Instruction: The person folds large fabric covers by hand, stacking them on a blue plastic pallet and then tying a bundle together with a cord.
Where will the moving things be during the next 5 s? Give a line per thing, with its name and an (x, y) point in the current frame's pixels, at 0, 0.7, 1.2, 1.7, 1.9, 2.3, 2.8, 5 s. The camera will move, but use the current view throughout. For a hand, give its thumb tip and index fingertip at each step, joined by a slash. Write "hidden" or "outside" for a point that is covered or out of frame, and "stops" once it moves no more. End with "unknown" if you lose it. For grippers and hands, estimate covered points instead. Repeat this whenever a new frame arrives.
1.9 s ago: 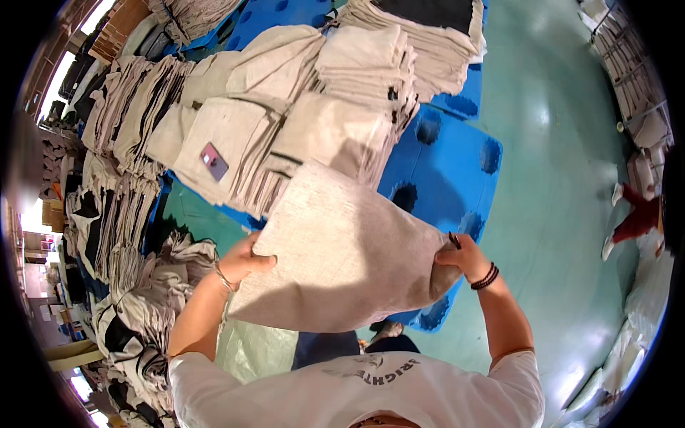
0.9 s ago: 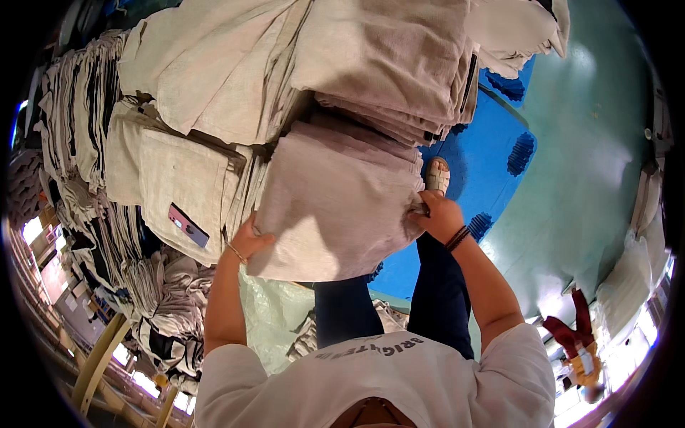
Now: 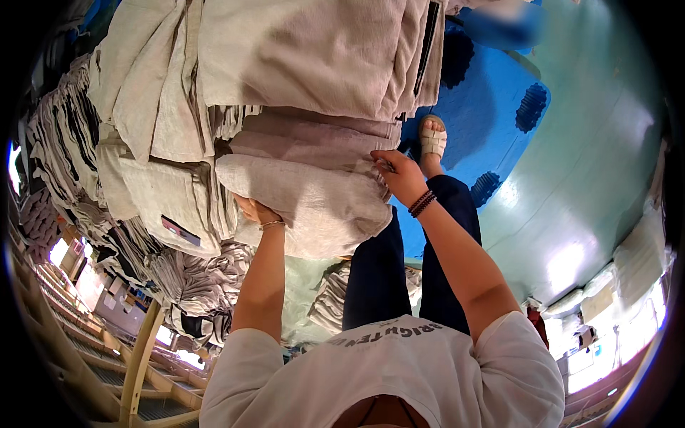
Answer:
folded beige fabric cover: (310, 205) (313, 216) (341, 221) (355, 228) (355, 228) (355, 228) (355, 228) (312, 200)
small thread snips: (385, 166) (362, 185) (353, 201) (388, 155) (392, 132) (368, 151) (357, 166) hidden
left hand: (248, 191)/(235, 189) (230, 167)/(225, 144) (344, 139)/(344, 132) (348, 159)/(342, 150) (345, 162)/(342, 154) (350, 156)/(347, 148) (368, 130)/(367, 114) (260, 178)/(256, 172)
right hand: (380, 171)/(373, 157) (366, 197)/(368, 179) (358, 209)/(363, 198) (385, 158)/(388, 145) (388, 133)/(393, 122) (367, 153)/(368, 148) (354, 168)/(358, 161) (325, 202)/(308, 189)

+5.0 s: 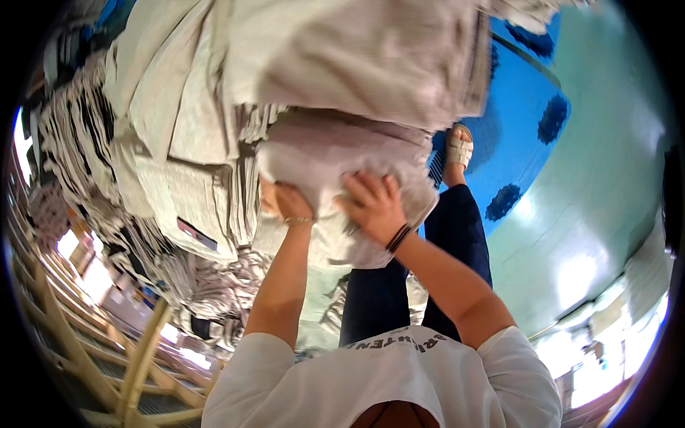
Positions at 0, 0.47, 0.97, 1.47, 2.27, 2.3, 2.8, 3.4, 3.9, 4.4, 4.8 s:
folded beige fabric cover: (342, 209) (329, 178) (306, 197) (316, 189) stops
small thread snips: hidden (370, 170) (350, 68) (348, 88) (353, 46) (354, 42) (451, 115) (528, 207) hidden hidden hidden
left hand: (287, 183)/(282, 177) (305, 135)/(280, 128) (313, 188)/(285, 171) (350, 171)/(328, 150) (354, 169)/(336, 145) (358, 175)/(341, 150) (377, 322)/(377, 316) (466, 338)/(468, 332) (480, 335)/(481, 330) (443, 339)/(445, 331) (434, 342)/(436, 336)
right hand: (358, 211)/(342, 197) (373, 156)/(355, 147) (341, 69)/(291, 68) (351, 79)/(317, 70) (360, 47)/(325, 35) (360, 43)/(327, 30) (383, 120)/(399, 105) (516, 224)/(522, 207) (430, 249)/(437, 235) (340, 320)/(345, 309) (349, 297)/(357, 294)

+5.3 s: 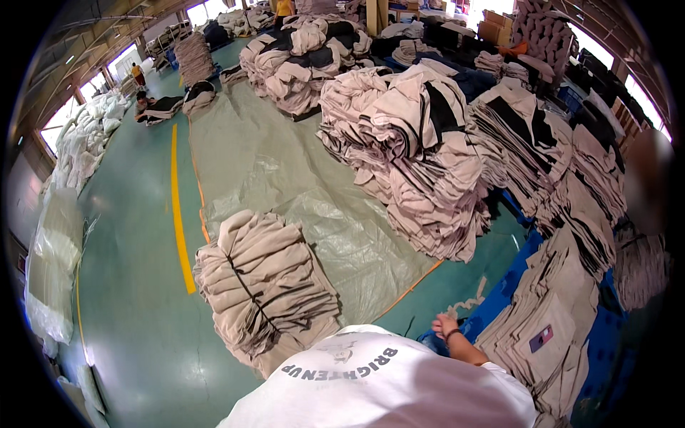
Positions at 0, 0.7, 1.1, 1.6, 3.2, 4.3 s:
bundle of beige and black fabric covers: (423, 116) (423, 116) (423, 116) (411, 133) (424, 128) (425, 123)
black cord: hidden hidden hidden hidden (406, 130) (393, 136)
left hand: (285, 366)/(285, 366) (290, 283)/(292, 287) (343, 200)/(344, 204) (303, 214)/(304, 220) (419, 114)/(419, 115) (387, 112)/(385, 110)
right hand: (440, 316)/(436, 317) (431, 285)/(429, 290) (443, 232)/(440, 237) (456, 101)/(457, 101) (431, 101)/(431, 97) (403, 118)/(403, 118)

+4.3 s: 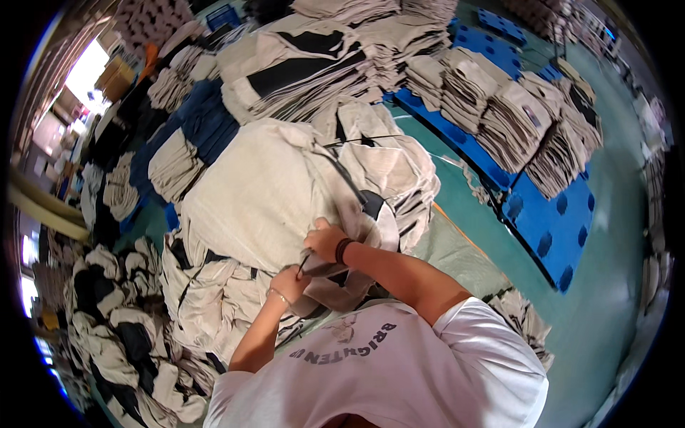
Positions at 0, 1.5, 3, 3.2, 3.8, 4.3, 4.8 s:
bundle of beige and black fabric covers: (284, 209) (484, 266) (457, 246) (457, 246) (457, 246) (458, 247) (462, 251)
black cord: (303, 263) (423, 296) (456, 236) stops
left hand: (310, 279)/(300, 280) (470, 316)/(453, 315) (442, 308)/(442, 311) (453, 336)/(451, 338) (466, 334)/(465, 335) (471, 286)/(470, 281) (462, 298)/(461, 291)
right hand: (317, 249)/(315, 249) (472, 326)/(472, 318) (538, 322)/(532, 326) (549, 315)/(544, 322) (533, 307)/(533, 310) (480, 299)/(472, 299) (482, 289)/(480, 288)

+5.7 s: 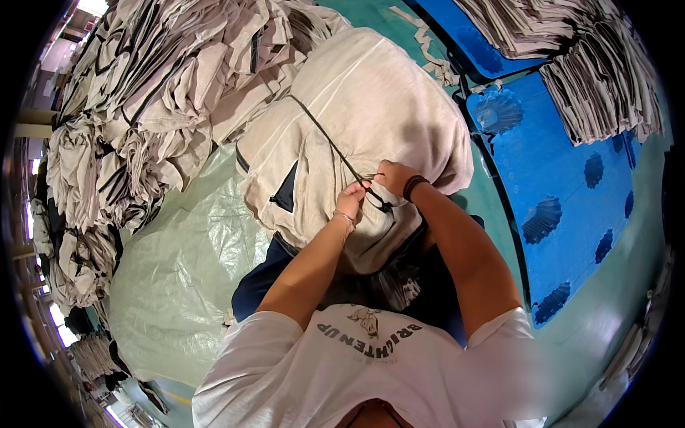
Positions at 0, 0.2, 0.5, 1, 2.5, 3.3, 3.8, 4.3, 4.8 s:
small thread snips: (374, 177) (367, 181) (367, 177) hidden hidden (435, 209) (487, 182) (531, 173) hidden
black cord: (342, 157) (341, 156) (340, 152) (308, 153) hidden hidden hidden hidden hidden
left hand: (366, 191)/(370, 185) (368, 194)/(373, 190) (372, 195)/(378, 194) (319, 250)/(315, 235) outside outside outside outside outside
right hand: (378, 175)/(384, 173) (371, 178)/(377, 175) (372, 176)/(379, 176) (372, 163)/(380, 158) (444, 120)/(450, 123) (415, 216)/(434, 208) (473, 181)/(488, 193) (520, 164)/(523, 180) (527, 152)/(525, 164)

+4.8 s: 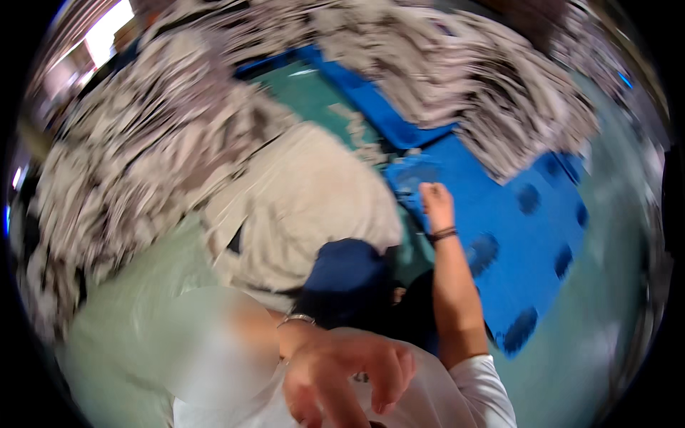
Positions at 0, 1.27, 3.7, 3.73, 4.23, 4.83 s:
small thread snips: hidden (479, 218) hidden hidden hidden (415, 267)
left hand: outside outside (398, 248)/(393, 243) (398, 248)/(394, 243) (404, 230)/(407, 229) (291, 182)/(277, 172)
right hand: (425, 185)/(427, 196) (473, 209)/(469, 217) unknown

